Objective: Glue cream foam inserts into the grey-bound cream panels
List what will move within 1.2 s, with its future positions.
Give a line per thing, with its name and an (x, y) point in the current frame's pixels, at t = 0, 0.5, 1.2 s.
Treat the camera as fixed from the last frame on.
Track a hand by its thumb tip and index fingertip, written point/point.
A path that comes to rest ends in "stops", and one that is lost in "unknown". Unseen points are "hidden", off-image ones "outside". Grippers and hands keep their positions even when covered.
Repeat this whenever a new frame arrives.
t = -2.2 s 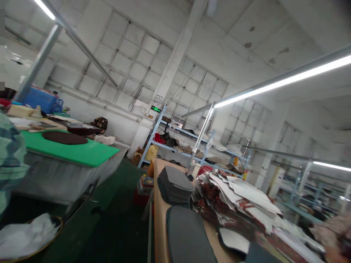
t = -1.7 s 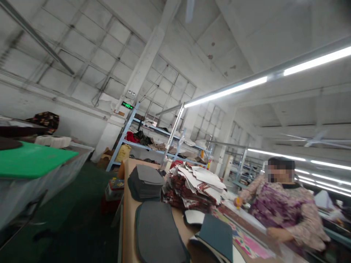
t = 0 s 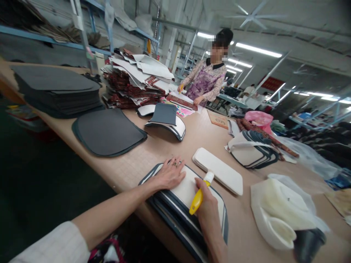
stack of grey-bound cream panels: (184, 205) (174, 195) (175, 200)
left hand: (184, 173)/(184, 161) (195, 199)/(193, 182) (158, 175)/(158, 156)
right hand: (197, 190)/(194, 181) (195, 194)/(196, 186) (195, 183)/(196, 180)

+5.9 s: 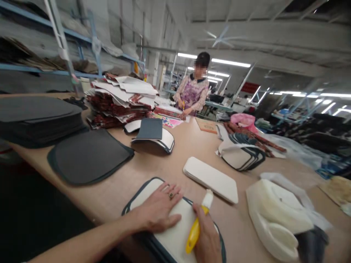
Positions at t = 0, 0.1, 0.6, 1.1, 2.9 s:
yellow-handled glue brush: (198, 223) (202, 223) (218, 242) (225, 258) (247, 196)
stack of grey-bound cream panels: (173, 226) (175, 232) (179, 221) (178, 213) (173, 223)
grey-bound cream panel with dark grey back: (150, 129) (150, 129) (150, 129) (150, 129) (181, 184)
left hand: (183, 219)/(185, 195) (183, 218)/(186, 195) (184, 203)/(185, 183) (157, 185)/(154, 174) (171, 159)/(185, 155)
right hand: (198, 223)/(194, 206) (200, 223)/(194, 206) (210, 230)/(211, 214) (210, 238)/(224, 229) (209, 178)/(233, 153)

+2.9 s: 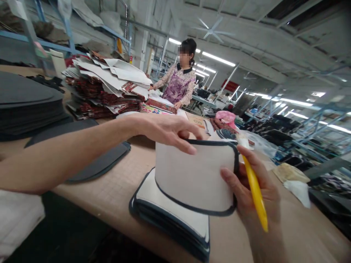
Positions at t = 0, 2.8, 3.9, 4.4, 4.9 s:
yellow-handled glue brush: (253, 183) hidden (206, 150) (234, 169) (236, 160)
grey-bound cream panel with dark grey back: (196, 177) (169, 188) stops
left hand: (191, 156)/(201, 152) (182, 161)/(184, 161) (181, 154)/(187, 152) (182, 162)/(185, 159) (182, 157)/(186, 155)

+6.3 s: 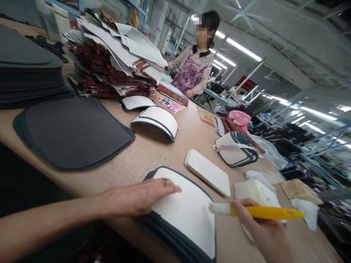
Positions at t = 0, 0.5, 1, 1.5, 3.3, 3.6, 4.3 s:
yellow-handled glue brush: (258, 212) (190, 202) (214, 185) (225, 177) hidden (256, 233) (238, 228)
cream foam insert: (208, 172) (208, 172) (208, 172) (207, 167) (189, 203) (195, 211) (179, 198)
left hand: (153, 203)/(179, 197) (161, 189)/(184, 178) (187, 170)/(197, 167) (190, 164)/(197, 161) (149, 192)/(160, 179) (149, 194)/(161, 179) (154, 184)/(160, 173)
right hand: (232, 203)/(234, 206) (173, 200)/(175, 209) unknown

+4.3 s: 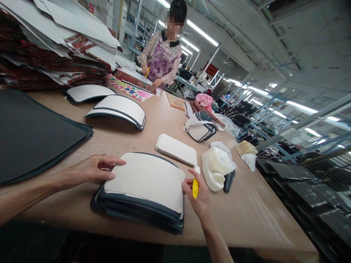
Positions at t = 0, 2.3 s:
yellow-handled glue brush: (196, 186) (175, 176)
left hand: (116, 175)/(125, 163) (135, 177)/(138, 157)
right hand: (183, 182)/(188, 170) (164, 172)/(165, 166)

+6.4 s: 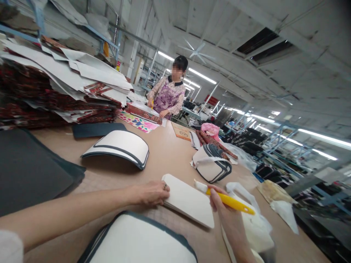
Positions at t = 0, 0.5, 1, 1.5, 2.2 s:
yellow-handled glue brush: (225, 199) (187, 169) (215, 183) (202, 195) (233, 202)
left hand: (162, 203)/(164, 203) (164, 200)/(166, 198) (169, 187)/(172, 188) (160, 185)/(173, 179) (162, 203)/(173, 195)
right hand: (213, 189)/(208, 189) (181, 167)/(181, 172) (207, 182)/(209, 188) (195, 194)/(196, 200) (217, 197)/(215, 201)

